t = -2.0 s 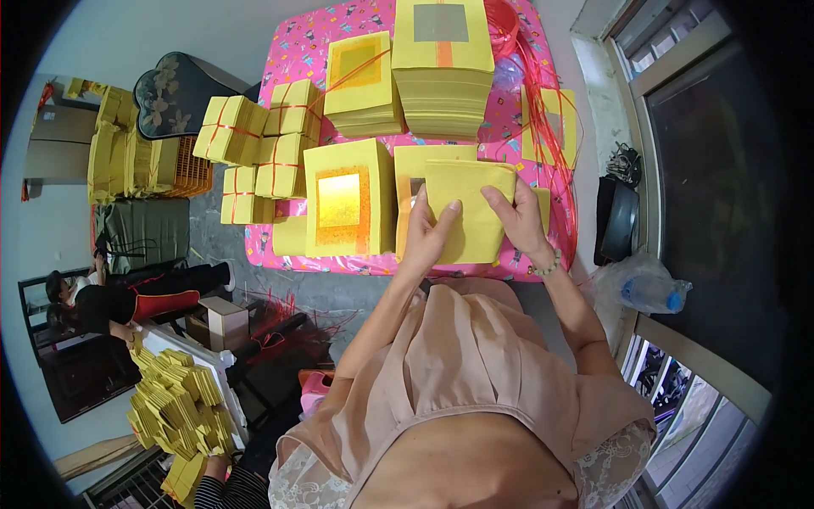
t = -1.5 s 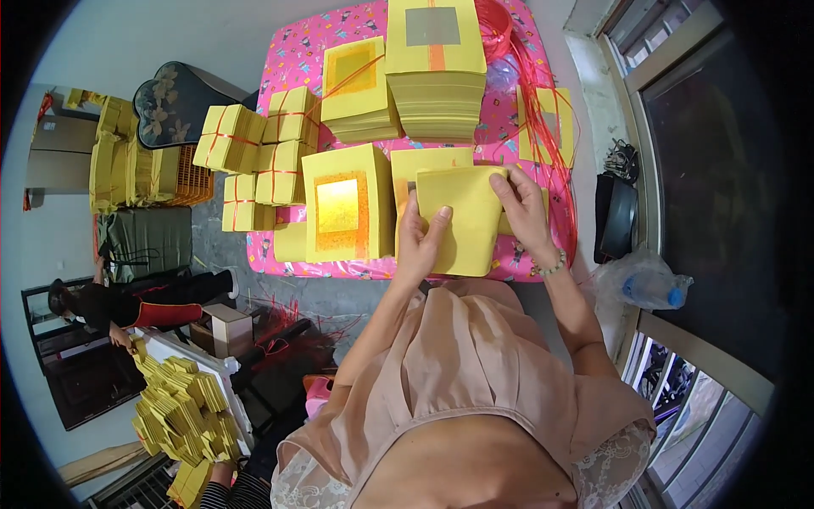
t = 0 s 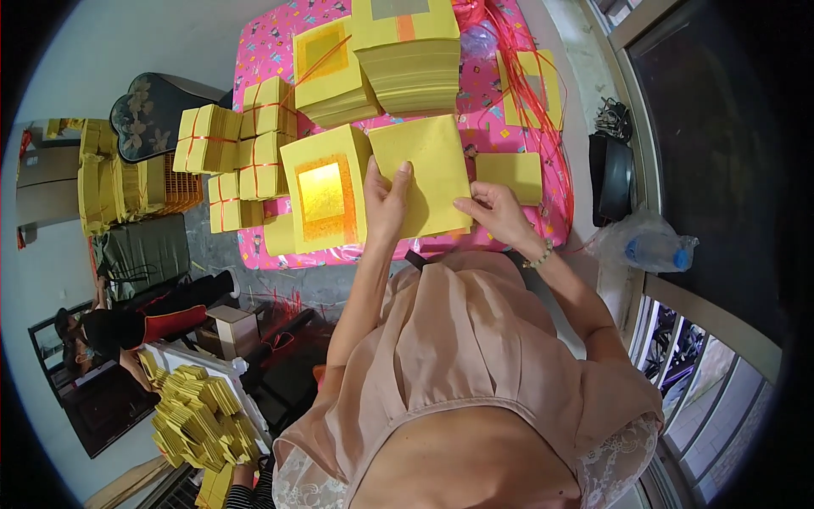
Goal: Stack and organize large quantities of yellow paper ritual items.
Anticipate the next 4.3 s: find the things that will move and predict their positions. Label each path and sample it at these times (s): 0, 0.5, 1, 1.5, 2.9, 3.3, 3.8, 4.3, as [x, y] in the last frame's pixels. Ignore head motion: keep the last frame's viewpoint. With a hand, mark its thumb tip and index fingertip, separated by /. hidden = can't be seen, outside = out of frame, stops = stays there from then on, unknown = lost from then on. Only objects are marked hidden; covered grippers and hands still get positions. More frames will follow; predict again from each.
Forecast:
yellow joss paper sheaf with silver foil: [421, 177] [445, 190] [444, 197] [447, 194] [519, 169] [503, 181] stops
left hand: [408, 163]/[399, 147] [430, 182]/[418, 156] [432, 186]/[423, 158] [438, 186]/[431, 160] [510, 164]/[503, 137] [485, 169]/[485, 158] [485, 175]/[481, 158] [495, 167]/[492, 151]
right hand: [457, 204]/[453, 203] [481, 170]/[474, 162] [487, 160]/[486, 170] [470, 176]/[465, 127] [543, 180]/[544, 179] [522, 192]/[524, 195] [517, 196]/[520, 200] [521, 195]/[526, 185]

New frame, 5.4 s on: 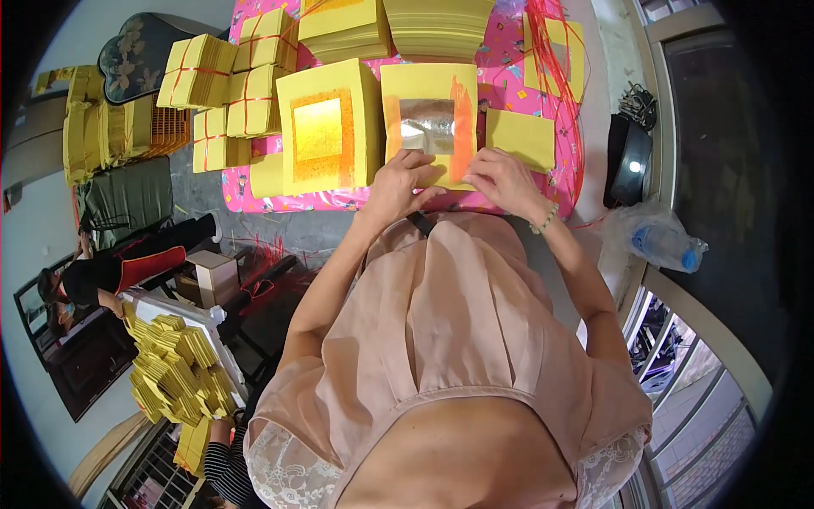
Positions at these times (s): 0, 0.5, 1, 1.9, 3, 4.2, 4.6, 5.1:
left hand: [438, 192]/[441, 170] [439, 185]/[441, 173] [439, 181]/[439, 150] [416, 175]/[431, 131] [431, 146]/[427, 135] [422, 132]/[398, 114] [420, 131]/[408, 116] [441, 131]/[430, 116]
right hand: [470, 180]/[476, 176] [470, 174]/[474, 172] [469, 165]/[476, 163] [474, 136]/[467, 125] [469, 132]/[477, 131] [470, 121]/[480, 135] stops

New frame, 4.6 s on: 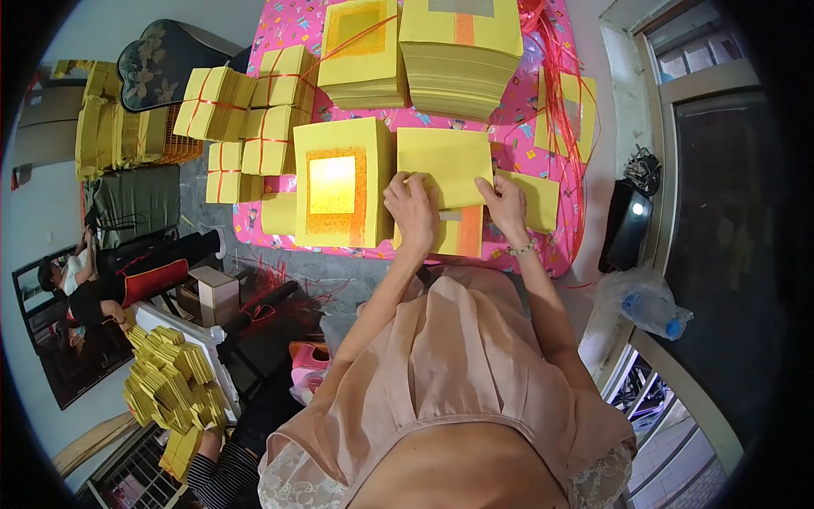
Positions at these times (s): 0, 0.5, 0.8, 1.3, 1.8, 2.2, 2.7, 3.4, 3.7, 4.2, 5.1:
yellow joss paper sheaf with silver foil: [444, 168] [445, 166] [446, 166] [446, 167] [445, 166] [445, 166] [457, 171] [512, 171] [527, 180] [533, 188] [516, 196]
left hand: [430, 190]/[419, 175] [449, 192]/[440, 176] [453, 194]/[438, 176] [453, 193]/[438, 174] [451, 191]/[436, 173] [445, 194]/[436, 173] [435, 194]/[410, 170] [501, 201]/[504, 204] [490, 189]/[490, 199] [506, 195]/[496, 185] [501, 212]/[482, 194]
right hand: [478, 180]/[488, 194] [480, 179]/[489, 194] [479, 180]/[490, 194] [471, 196]/[488, 201] [469, 197]/[484, 195] [466, 202]/[490, 193] [486, 197]/[488, 190] [532, 208]/[536, 192] [543, 214]/[547, 199] [553, 212]/[551, 210] [537, 218]/[544, 222]

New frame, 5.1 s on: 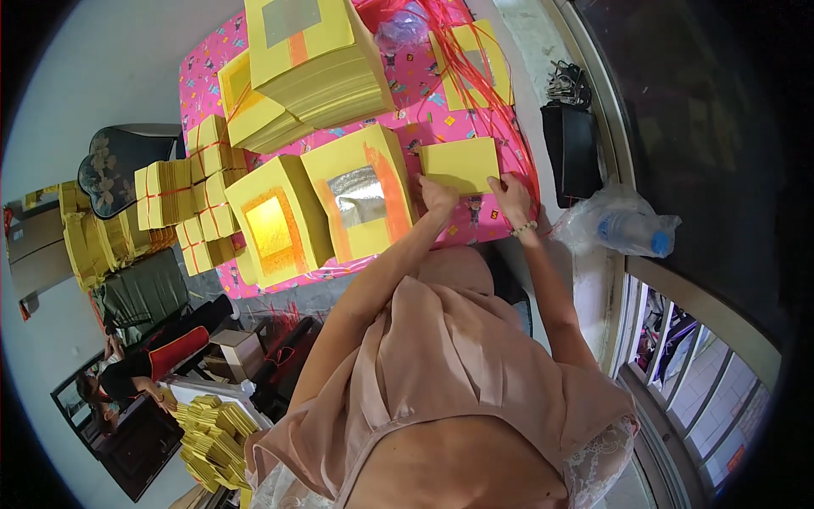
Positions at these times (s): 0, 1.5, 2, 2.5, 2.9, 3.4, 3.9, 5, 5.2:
left hand: [448, 187]/[424, 177] [454, 182]/[445, 174] [461, 185]/[428, 169] [400, 245]/[396, 223] [388, 251]/[386, 233] [383, 242]/[383, 233] [381, 240]/[379, 233] [374, 254]/[379, 204] [359, 246]/[359, 208]
right hand: [489, 179]/[500, 180] [490, 180]/[498, 164] [500, 174]/[506, 165] [436, 223]/[434, 207] [413, 244]/[411, 231] [409, 225]/[415, 224] [408, 224]/[415, 224] [409, 205]/[399, 198] [403, 194]/[402, 185]

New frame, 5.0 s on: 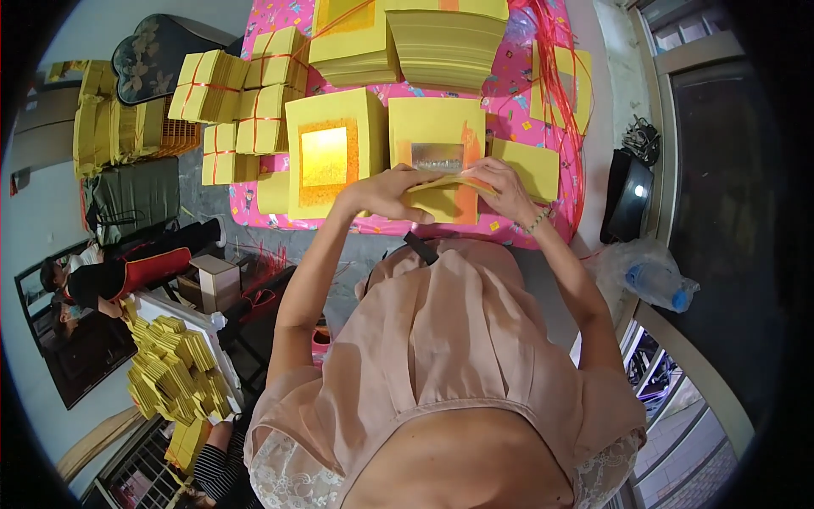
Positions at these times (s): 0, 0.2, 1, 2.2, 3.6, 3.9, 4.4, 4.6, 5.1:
yellow joss paper sheaf with silver foil: [436, 154] [435, 150] [436, 144] [436, 139] [436, 139] [436, 140] [434, 140] [448, 135] [497, 138]
left hand: [430, 221]/[447, 174] [415, 208]/[421, 171] [422, 162]/[396, 149] [423, 161]/[405, 140] [443, 165]/[424, 137] [443, 166]/[423, 138] [439, 164]/[419, 139] [436, 162]/[408, 138] [486, 167]/[489, 165]
right hand: [471, 186]/[465, 176] [471, 174]/[470, 166] [472, 151]/[481, 160] [471, 148]/[483, 158] [470, 167]/[484, 167] [468, 166]/[483, 168] [470, 162]/[486, 161] [490, 158]/[498, 159] [529, 170]/[535, 174]

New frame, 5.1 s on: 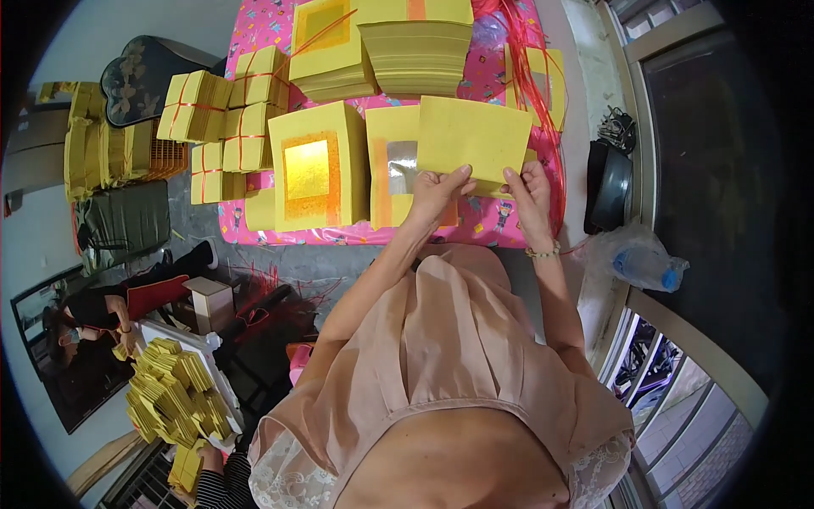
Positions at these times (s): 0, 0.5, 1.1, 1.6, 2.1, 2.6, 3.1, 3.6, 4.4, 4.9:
yellow joss paper sheaf with silver foil: [473, 140] [505, 144] [519, 148] [495, 169] stops
yellow joss paper sheaf with silver foil: [402, 167] [402, 167] [402, 167] [402, 167] [402, 167] [402, 167] [402, 167] [383, 179] [393, 176] [388, 174]
left hand: [464, 169]/[467, 167] [469, 158]/[468, 167] [480, 153]/[486, 158] [461, 173]/[458, 177] [465, 182]/[456, 184] [490, 193]/[465, 191] [432, 224]/[432, 199] [419, 225]/[419, 206] [418, 212]/[414, 209] [420, 209]/[414, 206]
right hand: [507, 168]/[513, 172] [531, 179]/[534, 180] [540, 175]/[533, 172] [514, 188]/[522, 193] [511, 192]/[520, 190] [522, 188]/[542, 173] [468, 213]/[471, 197] [447, 218]/[453, 212] [446, 204]/[451, 205] [446, 208]/[448, 201]

